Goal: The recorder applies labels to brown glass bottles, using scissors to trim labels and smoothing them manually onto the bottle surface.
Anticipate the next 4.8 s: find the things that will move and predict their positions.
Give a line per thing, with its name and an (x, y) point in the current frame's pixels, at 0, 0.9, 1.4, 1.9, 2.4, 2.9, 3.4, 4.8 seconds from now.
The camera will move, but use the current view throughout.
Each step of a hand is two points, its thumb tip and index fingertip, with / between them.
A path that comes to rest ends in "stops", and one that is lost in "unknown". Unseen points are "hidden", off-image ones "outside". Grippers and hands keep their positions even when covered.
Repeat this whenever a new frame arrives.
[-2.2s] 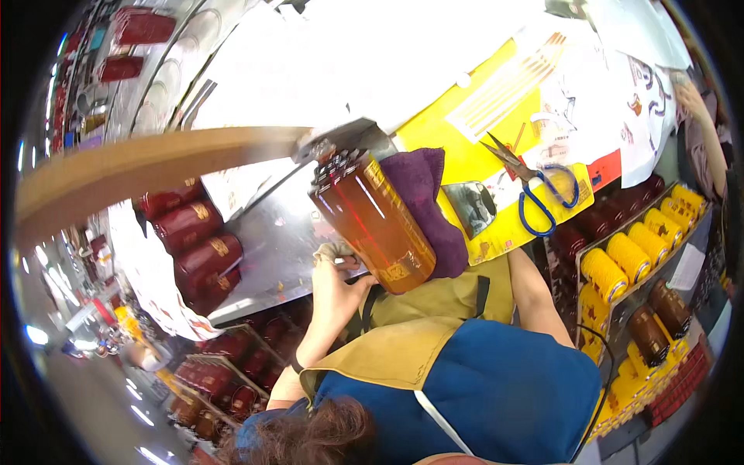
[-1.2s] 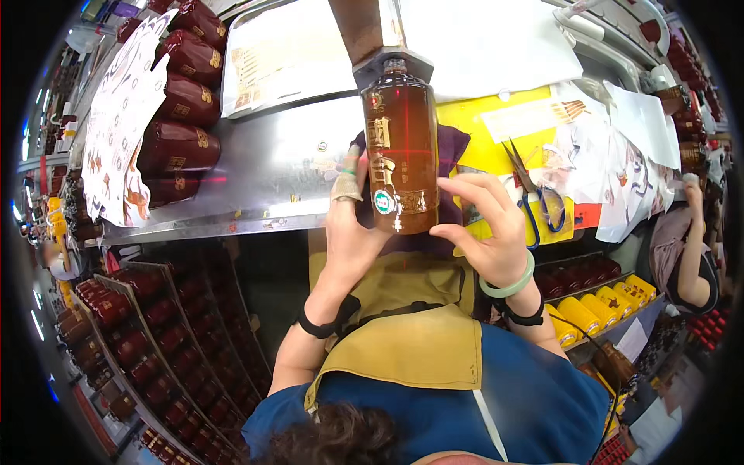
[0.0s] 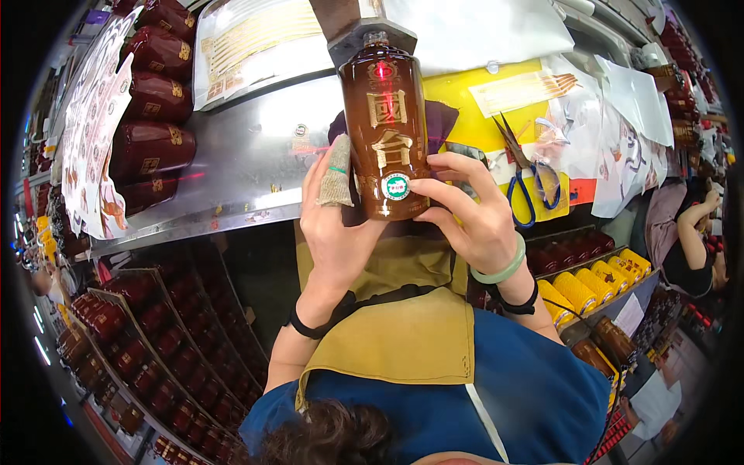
brown glass bottle with gold characters: (386, 134) (385, 132) (385, 134) (385, 134) (385, 133) (390, 134) (364, 121) (370, 119)
left hand: (390, 197)/(348, 145) (389, 194)/(346, 144) (389, 196)/(351, 150) (390, 194)/(348, 145) (392, 194)/(347, 139) (395, 195)/(349, 139) (373, 175)/(333, 127) (381, 173)/(334, 114)
right hand: (425, 216)/(417, 183) (415, 185)/(424, 169) (412, 185)/(427, 169) (423, 181)/(423, 166) (451, 178)/(440, 153) (453, 177)/(439, 157) (516, 228)/(524, 207) (639, 349)/(633, 353)

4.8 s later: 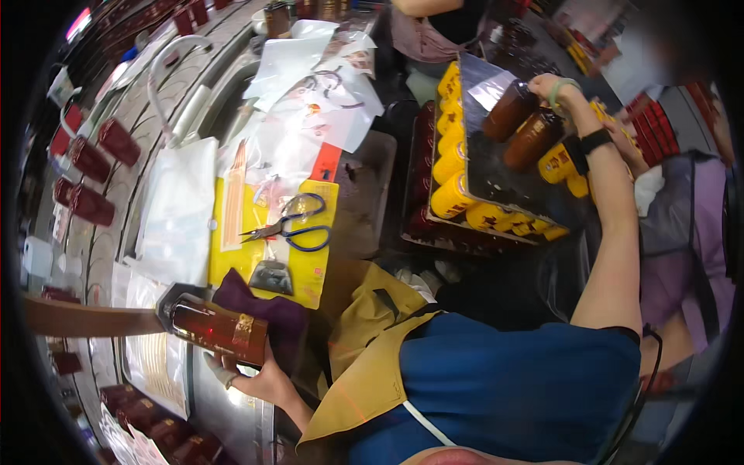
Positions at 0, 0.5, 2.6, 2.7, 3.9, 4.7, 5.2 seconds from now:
dark brown glass bottle: (509, 112) (338, 92) (138, 281) stops
dark brown glass bottle: (532, 139) (397, 92) (144, 246) stops
right hand: (523, 84)/(529, 92) (356, 38)/(371, 42) (258, 297)/(231, 284) (260, 302)/(233, 289) (267, 300)/(249, 296) (269, 269)/(255, 265) (273, 313)/(256, 306)

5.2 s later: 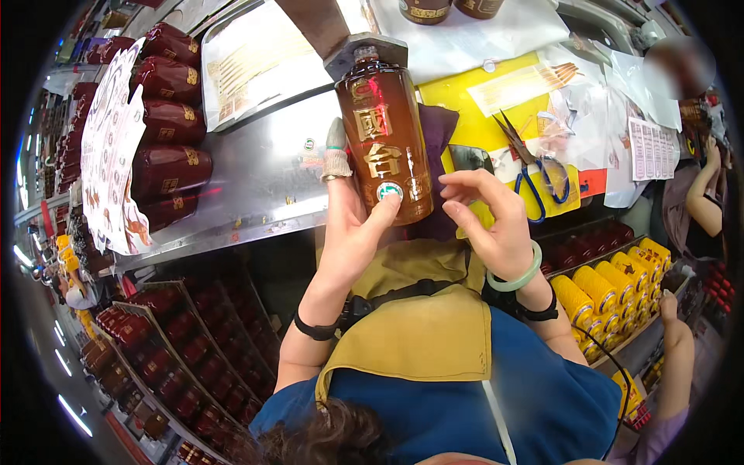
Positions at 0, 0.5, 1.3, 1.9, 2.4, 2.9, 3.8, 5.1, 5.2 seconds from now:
white backing sheet: (643, 91) (643, 91) (643, 91) (643, 91) (643, 91) (643, 91) (643, 91) (644, 74) (644, 71)
left hand: (399, 193)/(346, 128) (399, 190)/(357, 132) (379, 184)/(337, 129) (333, 162)/(294, 122) (336, 175)/(290, 132) (326, 163)/(296, 125) (285, 135)/(257, 104) unknown
right hand: (448, 207)/(447, 182) (421, 219)/(433, 196) (574, 168)/(581, 163) (560, 131)/(558, 124) (560, 136)/(559, 126) (548, 144)/(552, 135) (629, 183)/(640, 174) (657, 63)/(660, 66) (656, 55)/(659, 59)

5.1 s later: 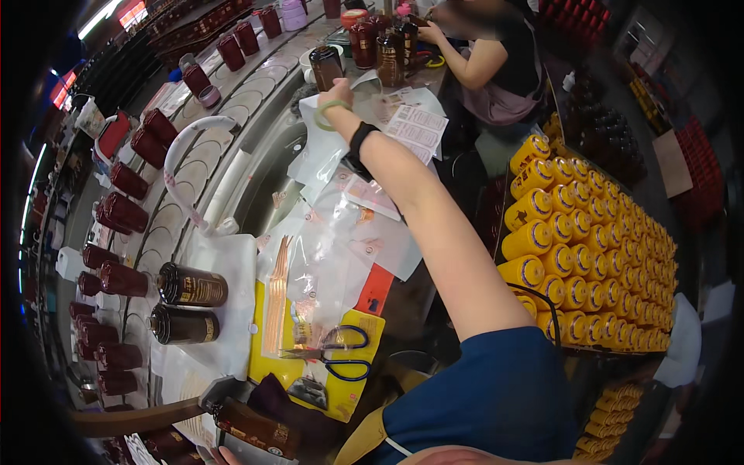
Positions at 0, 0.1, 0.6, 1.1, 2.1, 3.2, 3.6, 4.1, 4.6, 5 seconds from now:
right hand: (331, 89)/(336, 84) (321, 89)/(327, 84) (320, 115)/(324, 105) (307, 146)/(314, 131) (311, 129)/(320, 126) unknown

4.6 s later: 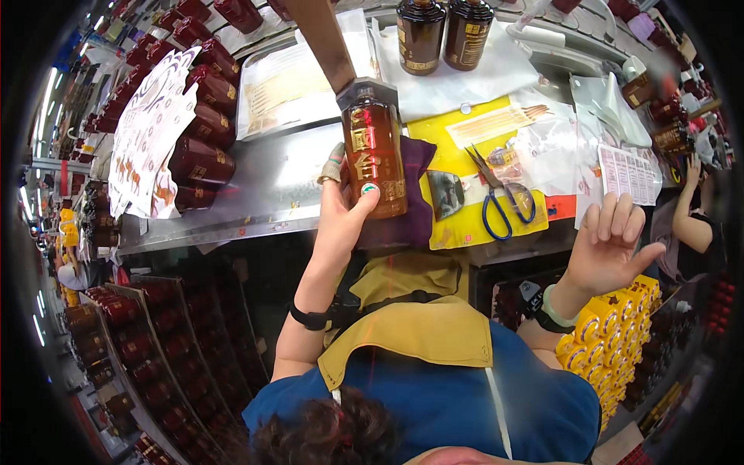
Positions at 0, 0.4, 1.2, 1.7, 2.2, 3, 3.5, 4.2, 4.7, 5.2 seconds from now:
brown glass bottle with gold characters: (375, 159) (370, 160) (346, 154) stops
blue-handled scissors: (496, 187) (496, 187) (496, 187) (504, 187) (551, 193) (701, 223) (691, 215) (624, 136) (513, 141) (468, 192)
clear decal with round green emblem: hidden hidden hidden hidden hidden (706, 228) (697, 219) (573, 137) (453, 125) (381, 135)
left hand: (377, 190)/(345, 146) (371, 193)/(343, 144) (486, 250)/(495, 231) (487, 239)/(501, 229) (520, 262)/(544, 252) (544, 216)/(559, 183) (538, 221)/(551, 193) (545, 164)/(537, 126) (446, 134)/(412, 83) (377, 152)/(370, 90)
right hand: (666, 250)/(625, 241) (517, 205)/(526, 199) (522, 195)/(523, 190) (508, 217)/(522, 198) (548, 220)/(555, 202) (683, 225)/(693, 243) (682, 220)/(689, 225) (591, 140)/(590, 125) (497, 136)/(488, 151) (465, 226)/(455, 201)

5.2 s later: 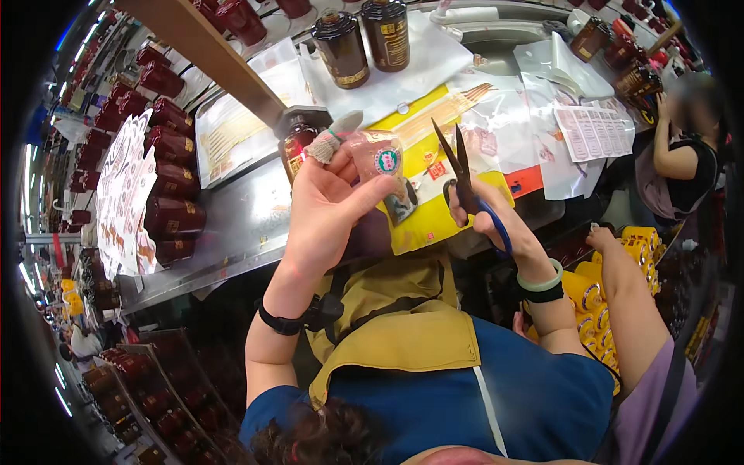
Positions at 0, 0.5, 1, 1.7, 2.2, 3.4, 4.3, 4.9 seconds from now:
blue-handled scissors: (470, 195) (418, 227) (353, 210) (252, 218) (227, 194) (266, 191) (584, 242) (578, 255)
clear decal with round green emblem: (381, 160) (344, 171) (288, 174) (211, 159) (184, 137) (215, 139) (580, 212) (564, 232)
left hand: (383, 177)/(360, 118) (344, 189)/(332, 134) (282, 190)/(290, 130) (211, 167)/(223, 121) (186, 135)/(196, 112) (209, 146)/(220, 102) (589, 222)/(579, 183) (572, 240)/(567, 196)
right hand: (474, 226)/(456, 204) (416, 271)/(423, 239) (333, 250)/(360, 228) (227, 257)/(259, 246) (201, 233)/(242, 234) (230, 240)/(260, 211) (592, 265)/(579, 256) (592, 287)/(576, 267)

